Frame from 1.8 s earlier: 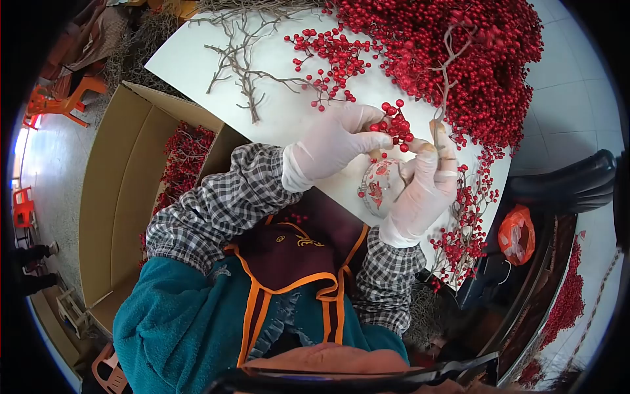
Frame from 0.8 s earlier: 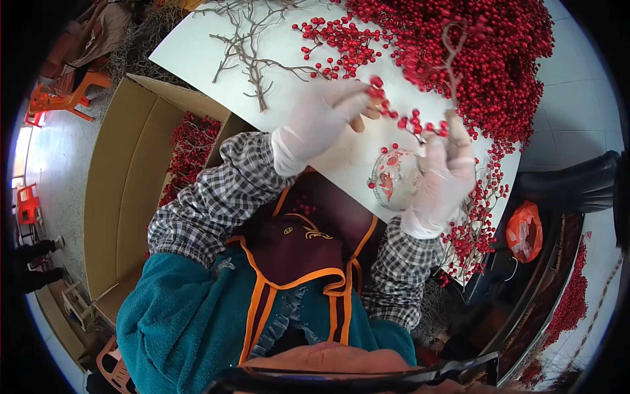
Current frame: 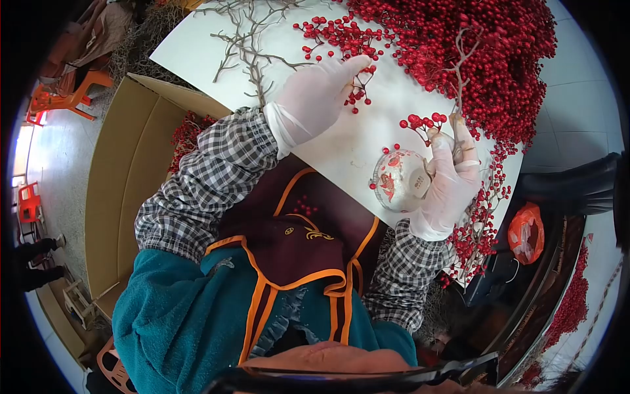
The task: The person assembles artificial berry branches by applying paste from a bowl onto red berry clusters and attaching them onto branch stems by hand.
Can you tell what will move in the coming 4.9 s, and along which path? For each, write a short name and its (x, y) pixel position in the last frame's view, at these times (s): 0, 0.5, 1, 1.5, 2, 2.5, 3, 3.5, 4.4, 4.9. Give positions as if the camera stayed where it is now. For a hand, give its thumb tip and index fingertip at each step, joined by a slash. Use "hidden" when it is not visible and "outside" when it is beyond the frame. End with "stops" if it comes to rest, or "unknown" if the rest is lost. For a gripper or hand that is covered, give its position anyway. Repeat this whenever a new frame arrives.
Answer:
brown branch with red berries: (460, 89) (426, 90) (451, 109) (407, 100) (403, 93) (402, 103) (405, 104) (421, 134) (404, 133) (403, 132)
red berry cluster: (423, 124) (406, 143) (385, 165) (379, 144) (376, 136) (375, 131) (379, 136) (367, 189) (376, 200) (378, 200)
red berry cluster: (359, 94) (355, 81) stops
left hand: (347, 93)/(366, 63) (402, 152)/(435, 138) (393, 147)/(404, 142) (392, 116)/(401, 130) (386, 111)/(396, 125) (383, 103)/(403, 112) (386, 108)/(401, 119) (373, 173)/(388, 166) (385, 186)/(391, 178) (386, 186)/(391, 179)
right hand: (439, 139)/(455, 121) (430, 142)/(429, 121) (448, 179)/(454, 154) (398, 182)/(418, 163) (398, 182)/(417, 166) (417, 177)/(446, 157) (425, 175)/(436, 160) (426, 212)/(437, 201) (419, 201)/(425, 192) (421, 200)/(425, 190)

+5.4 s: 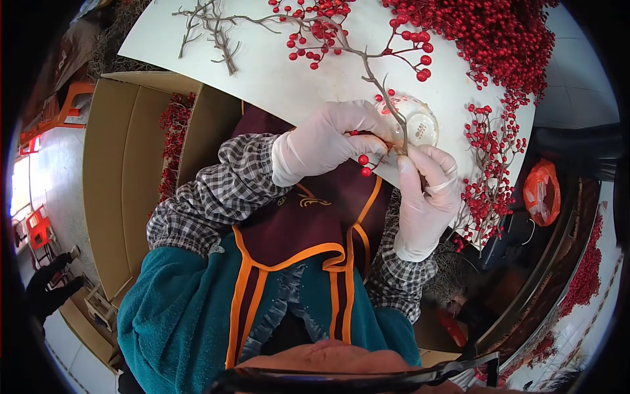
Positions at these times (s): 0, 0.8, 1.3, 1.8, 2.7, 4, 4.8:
brown branch with red berries: (375, 83) (350, 95) (339, 97) (361, 79) (329, 130) (348, 170) (396, 173)
red berry cluster: (366, 163) (357, 169) (346, 165) (350, 154) (338, 162) (370, 200) (382, 189)
left hand: (382, 151)/(388, 142) (372, 159)/(377, 150) (363, 158)/(369, 147) (370, 145)/(371, 138) (345, 167)/(353, 148) outside (376, 134)/(386, 125)
right hand: (399, 163)/(408, 149) (394, 167)/(400, 153) (385, 162)/(389, 150) (382, 158)/(393, 139) (422, 177)/(424, 167) (436, 192)/(438, 184) (428, 160)/(432, 155)

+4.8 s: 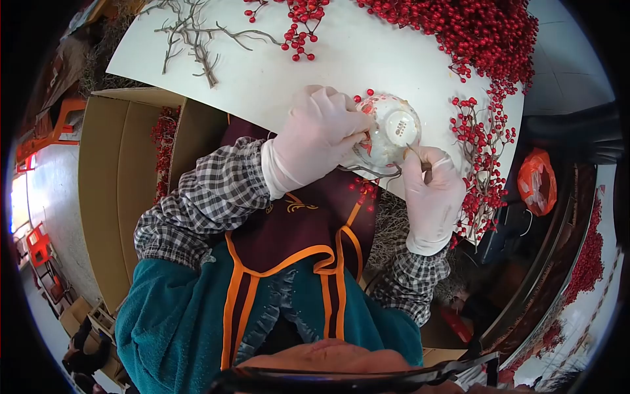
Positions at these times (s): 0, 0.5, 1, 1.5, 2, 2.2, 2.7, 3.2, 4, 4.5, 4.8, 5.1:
brown branch with red berries: (379, 174) (362, 171) (347, 185) (344, 188) (346, 188) (345, 188) (341, 187) (405, 212) (479, 197) (477, 195) (472, 165) (472, 165)
red berry cluster: (362, 141) (363, 142) (350, 155) (351, 159) (354, 164) (358, 154) (352, 160) (380, 154) hidden hidden hidden hidden
left hand: (354, 136)/(364, 127) (359, 136)/(367, 127) (358, 151)/(367, 140) (362, 154)/(371, 145) (360, 156)/(369, 149) (360, 155)/(370, 147) (355, 153)/(361, 148) (359, 178)/(369, 146) (304, 112)/(311, 101) (288, 103)/(293, 93) (278, 102)/(283, 93) (278, 101)/(285, 91)
right hand: (411, 158)/(415, 153) (408, 151)/(412, 150) (382, 168)/(388, 163) (381, 169)/(387, 163) (380, 170)/(386, 163) (377, 169)/(382, 166) (367, 165)/(372, 159) (396, 195)/(403, 183) (485, 228)/(482, 225) (486, 226)/(487, 218) (419, 149)/(423, 156) (394, 173)/(383, 164)

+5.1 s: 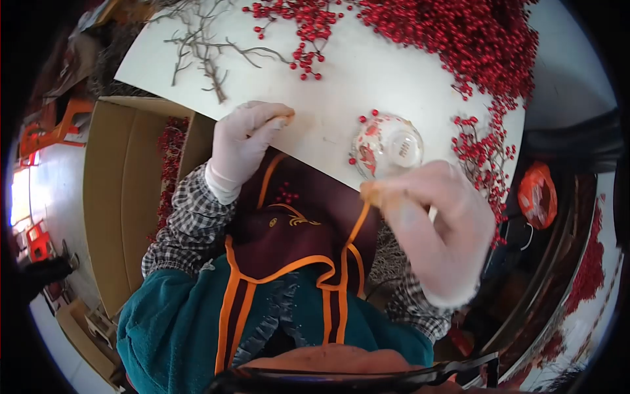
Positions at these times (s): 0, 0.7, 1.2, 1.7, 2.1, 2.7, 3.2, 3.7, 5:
bare brown branch: (226, 44) (226, 44) (226, 44) (226, 44) (226, 44) (226, 44) (226, 44) (207, 44) (309, 26)
bare brown branch: (209, 64) (209, 64) (209, 64) (209, 64) (209, 64) (209, 64) (221, 64) (230, 60) (237, 38)
left hand: (281, 121)/(287, 111) (270, 122)/(275, 112) (277, 122)/(283, 114) (277, 121)/(283, 111) (248, 99)/(254, 92) (226, 71)/(217, 57) (210, 64)/(197, 43) (223, 63)/(223, 40) (276, 99)/(274, 102)
right hand: (399, 200)/(387, 191) (346, 334)/(316, 276) (357, 270)/(324, 243) (377, 198)/(343, 164) (435, 136)/(411, 90) (311, 122)/(307, 90) (269, 62)/(272, 43) (295, 53)/(299, 59) (309, 43)/(313, 25)

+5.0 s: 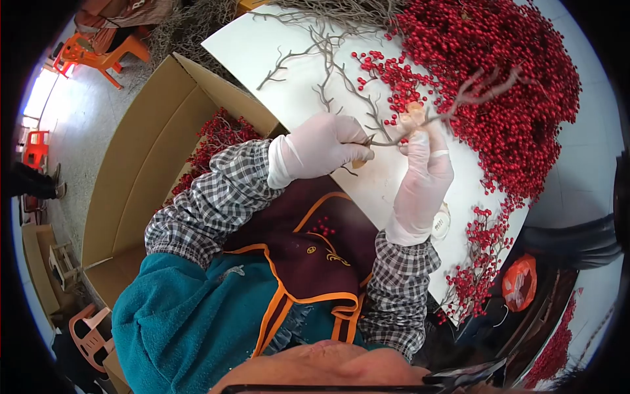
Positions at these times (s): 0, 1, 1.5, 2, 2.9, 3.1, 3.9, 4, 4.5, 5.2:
red berry cluster: (401, 106) (401, 106) (401, 106) (414, 140) (405, 194) (395, 205) (396, 194) (396, 193) (395, 205) (394, 205)
bare brown branch: (428, 122) (499, 205) (453, 285) (449, 282) (461, 245) (455, 245) (453, 240) (449, 237) (429, 228) (425, 228)
left hand: (364, 156)/(359, 156) (373, 201)/(375, 198) (375, 130)/(382, 112) (406, 144)/(427, 127) (403, 198)/(415, 187) (390, 208)/(408, 197) (402, 203)/(405, 197) (402, 202)/(405, 196) (405, 211)/(405, 208) (404, 212)/(405, 210)
right hand: (418, 131)/(420, 113) (487, 202)/(474, 190) (476, 255)/(473, 249) (466, 251)/(461, 248) (445, 249)/(445, 260) (441, 247)/(442, 255) (436, 249)/(440, 253) (427, 242)/(433, 242) (410, 229)/(414, 228) (409, 231)/(412, 231)

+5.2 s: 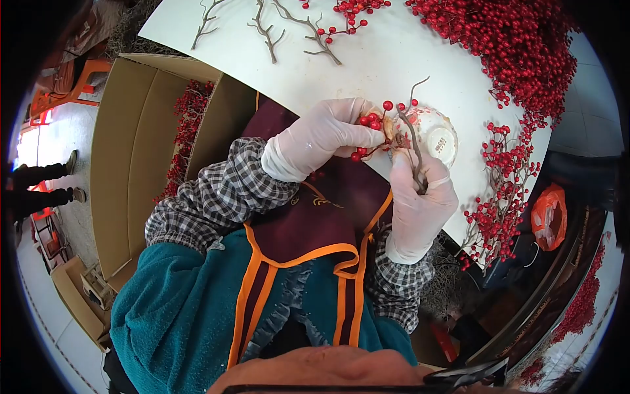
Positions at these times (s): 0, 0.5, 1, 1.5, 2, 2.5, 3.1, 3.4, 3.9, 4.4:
red berry cluster: (372, 128) (372, 132) (371, 133) (372, 138) (372, 136) (371, 134) (375, 145) (373, 143) stops
bare brown branch: (417, 153) (411, 157) (411, 158) (400, 161) (412, 162) (410, 162) (386, 173) (397, 169) (413, 162) (406, 165)
left hand: (384, 134)/(387, 132) (382, 140)/(384, 138) (383, 139)/(383, 137) (382, 149)/(385, 143) (382, 145)/(385, 140) (382, 143)/(382, 139) (378, 157)/(383, 148) (380, 154)/(384, 149) (383, 145)/(383, 142) (382, 146)/(387, 141)
right hand: (398, 159)/(402, 159) (398, 162)/(402, 160) (400, 166)/(403, 163) (395, 167)/(398, 167) (398, 167)/(405, 160) (399, 167)/(403, 164) (399, 179)/(399, 172) (396, 173)/(401, 166) (396, 168)/(401, 162) (396, 174)/(400, 167)

